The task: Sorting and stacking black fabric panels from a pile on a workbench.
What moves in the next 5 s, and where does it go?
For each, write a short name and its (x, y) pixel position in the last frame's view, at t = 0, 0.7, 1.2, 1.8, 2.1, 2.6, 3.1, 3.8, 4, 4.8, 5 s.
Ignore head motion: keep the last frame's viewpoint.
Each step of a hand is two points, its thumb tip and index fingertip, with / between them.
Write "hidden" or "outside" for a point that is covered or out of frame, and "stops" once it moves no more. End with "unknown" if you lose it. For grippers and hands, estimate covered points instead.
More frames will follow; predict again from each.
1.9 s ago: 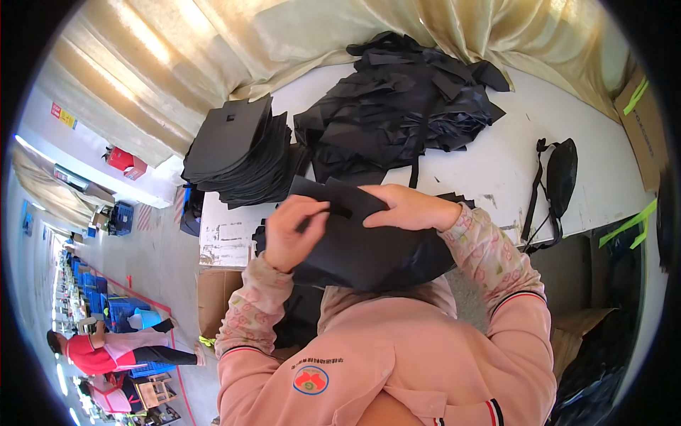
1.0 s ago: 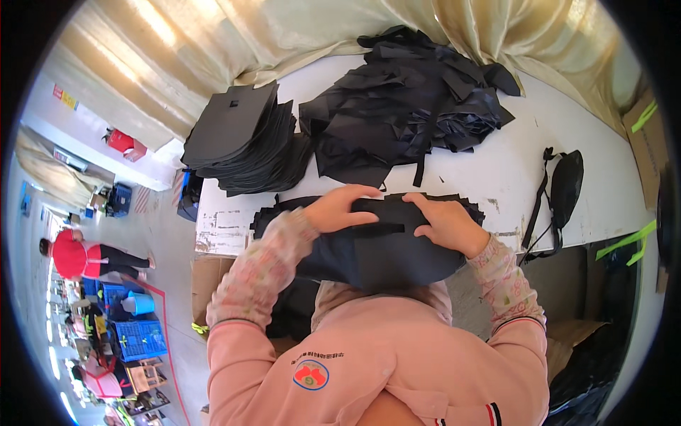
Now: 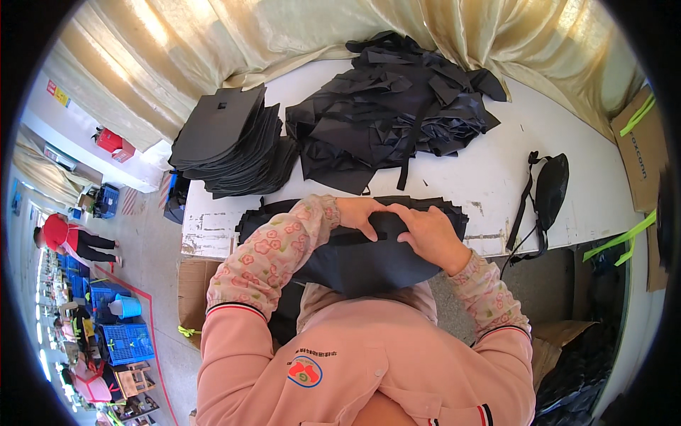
stiff black slotted panel: (383, 256) (384, 256) (385, 247) (399, 240) stops
long black fabric piece with strap: hidden hidden hidden (419, 130) (384, 106) (392, 117) (349, 143) (321, 159) (332, 150) (279, 160) (298, 162)
left hand: (373, 242)/(391, 225) (376, 240)/(398, 219) (395, 220)/(405, 191) (395, 271)/(405, 234) (392, 275)/(403, 235) (405, 274)/(413, 231) (360, 188)/(333, 152) (316, 143)/(311, 115) (296, 138)/(290, 116) (240, 149)/(241, 133) (264, 136)/(264, 123)
right hand: (403, 239)/(395, 211) (406, 235)/(397, 206) (408, 225)/(404, 198) (423, 139)/(424, 118) (386, 105)/(384, 87) (405, 108)/(402, 105) (373, 130)/(368, 126) (353, 142)/(359, 105) (376, 121)/(380, 95) (323, 194)/(303, 146) (329, 171)/(323, 131)

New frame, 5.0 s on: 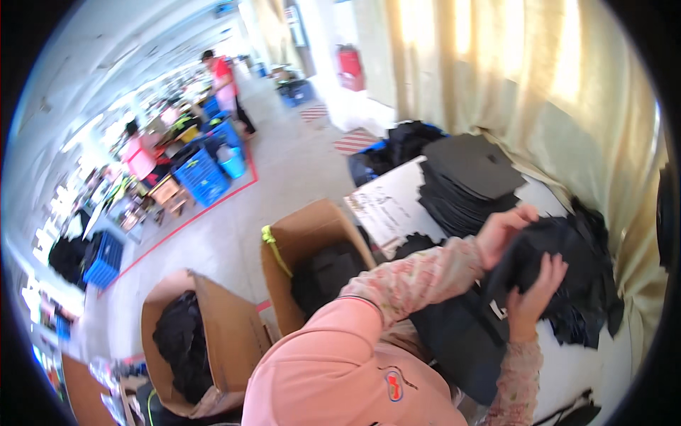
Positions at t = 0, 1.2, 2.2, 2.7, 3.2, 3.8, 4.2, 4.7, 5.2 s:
long black fabric piece with strap: (527, 261) (524, 309) (440, 328) (455, 326) (446, 310) stops
stiff black slotted panel: (473, 165) (473, 165) (473, 165) (473, 165) (473, 165) (473, 165) (473, 164) (479, 169) (506, 262)
left hand: (525, 225)/(532, 218) (526, 321)/(531, 300) (385, 251)/(390, 236) (406, 267)/(410, 248) (393, 243)/(398, 234) (487, 225)/(493, 197) (484, 202)/(483, 184) (471, 165)/(480, 154) (456, 266)/(470, 259)
right hand: (521, 279)/(546, 256) (530, 299)/(538, 295) (497, 407)/(512, 398) (517, 365)/(528, 354) (459, 372)/(483, 340) (487, 292)/(483, 291) (495, 300)/(491, 300) (497, 304)/(495, 303) (514, 291)/(516, 295)

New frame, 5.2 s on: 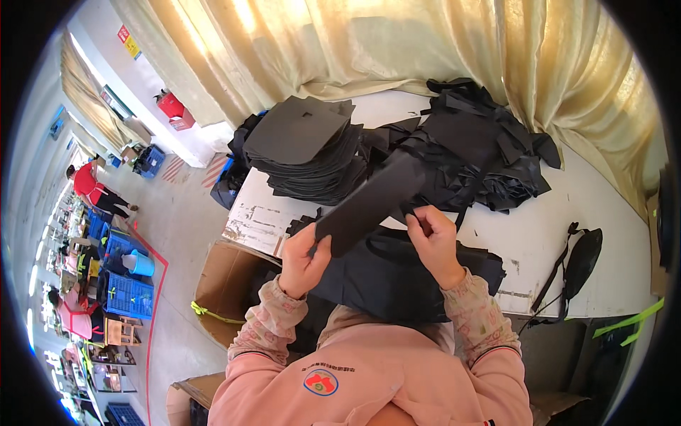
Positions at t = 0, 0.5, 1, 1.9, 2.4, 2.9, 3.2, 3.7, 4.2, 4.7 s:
stiff black slotted panel: (370, 204) (387, 274) (381, 264) (427, 285) (430, 288) (431, 284) (438, 290) stops
long black fabric piece with strap: hidden hidden hidden hidden hidden (420, 184) (426, 183) (422, 178) (409, 206) (382, 205)
left hand: (326, 241)/(334, 225) (404, 259)/(402, 232) (379, 242)/(387, 231) (423, 263)/(434, 245) (427, 270)/(445, 259) (441, 262)/(453, 231) (413, 314)/(440, 283) (397, 201)/(398, 193) (394, 212)/(400, 189) (357, 198)/(363, 175)
right hand: (409, 218)/(414, 220) (414, 243)/(410, 234) (414, 263)/(398, 243) (451, 275)/(446, 240) (452, 275)/(448, 244) (455, 262)/(458, 235) (472, 206)/(473, 196) (412, 248)/(402, 226) (435, 225)/(435, 208) (403, 232)/(402, 204)

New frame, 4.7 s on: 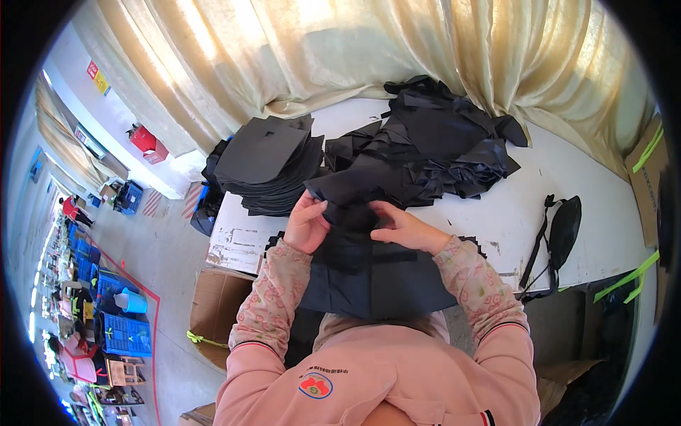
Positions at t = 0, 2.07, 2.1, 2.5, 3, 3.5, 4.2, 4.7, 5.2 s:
long black fabric piece with strap: (351, 208) (416, 226) (418, 225) (410, 246) (360, 281) (365, 274) (344, 279) stops
stiff black slotted panel: (262, 150) (262, 150) (262, 150) (262, 150) (262, 150) (262, 150) (262, 150) (258, 149) (322, 202)
left hand: (325, 204)/(328, 182) (394, 216)/(394, 202) (390, 213)/(388, 203) (303, 242)/(301, 234) (268, 268)/(260, 265) (284, 261)/(280, 252) (337, 247)/(337, 239) (276, 177)/(273, 161) (286, 241)/(288, 221)
right hand: (375, 231)/(371, 205) (448, 205)/(436, 125) (456, 205)/(441, 123) (530, 221)/(525, 204) (473, 253)/(475, 249) (409, 294)/(404, 261) (342, 252)/(336, 237) (365, 247)/(366, 244) (364, 202)/(370, 205)

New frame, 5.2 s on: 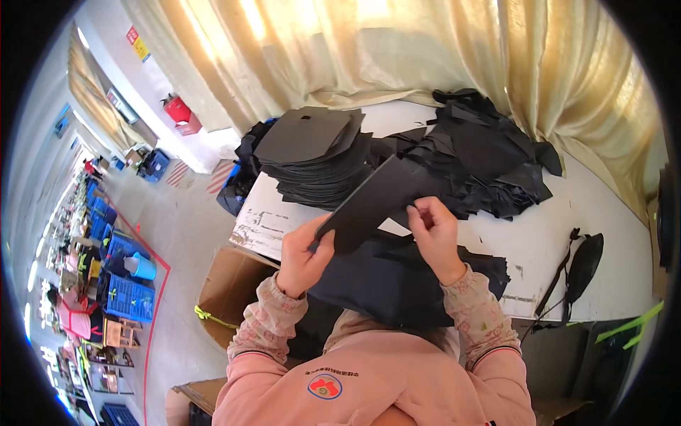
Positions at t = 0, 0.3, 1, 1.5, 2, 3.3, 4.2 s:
long black fabric piece with strap: (385, 279) (385, 279) (385, 279) (352, 278) (372, 284) stops
stiff black slotted panel: (372, 202) (401, 250) (399, 269) (439, 293) (434, 293) (444, 291) (444, 291)
long black fabric piece with strap: hidden hidden hidden hidden hidden (504, 203) (423, 187)
left hand: (329, 237)/(334, 216) (365, 313)/(388, 278) (396, 247)/(401, 236) (236, 229)/(238, 226) (437, 270)/(448, 249) (427, 327)/(452, 294) (440, 215)/(438, 209)
right hand: (412, 209)/(417, 213) (413, 227)/(411, 218) (424, 269)/(411, 245) (467, 269)/(463, 250) (461, 285)/(460, 256) (499, 218)/(503, 200) (444, 187)/(443, 165)

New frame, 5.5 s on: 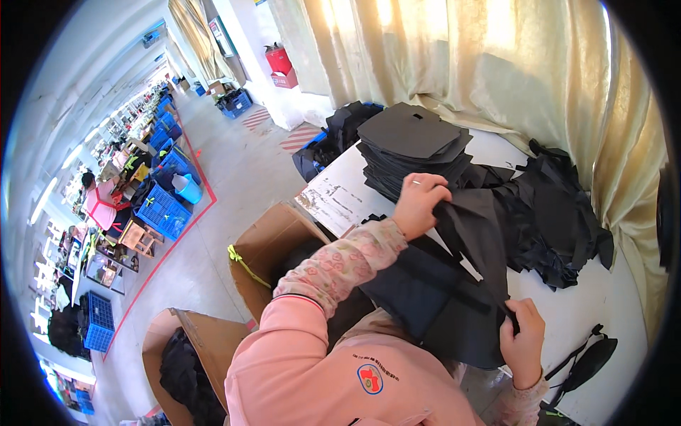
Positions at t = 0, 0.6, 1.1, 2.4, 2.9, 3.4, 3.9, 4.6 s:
long black fabric piece with strap: (479, 240) (442, 304) (453, 298) (472, 296) stops
stiff black slotted panel: (410, 130) (410, 130) (410, 130) (410, 129) (454, 222) (465, 281) (466, 273) (478, 328)
left hand: (431, 211)/(447, 200) (351, 239)/(354, 227) (378, 249)/(378, 236) (405, 154)/(407, 137) (413, 229)/(419, 219) (444, 283)/(462, 244) (456, 263)/(465, 255) (424, 250)/(428, 234)
right hand: (512, 321)/(511, 305) (511, 341)/(509, 323) (518, 323)/(521, 312) (468, 279)/(466, 269) (484, 253)/(488, 255) (474, 269)/(473, 259) (475, 293)/(466, 271) (499, 320)/(505, 295)

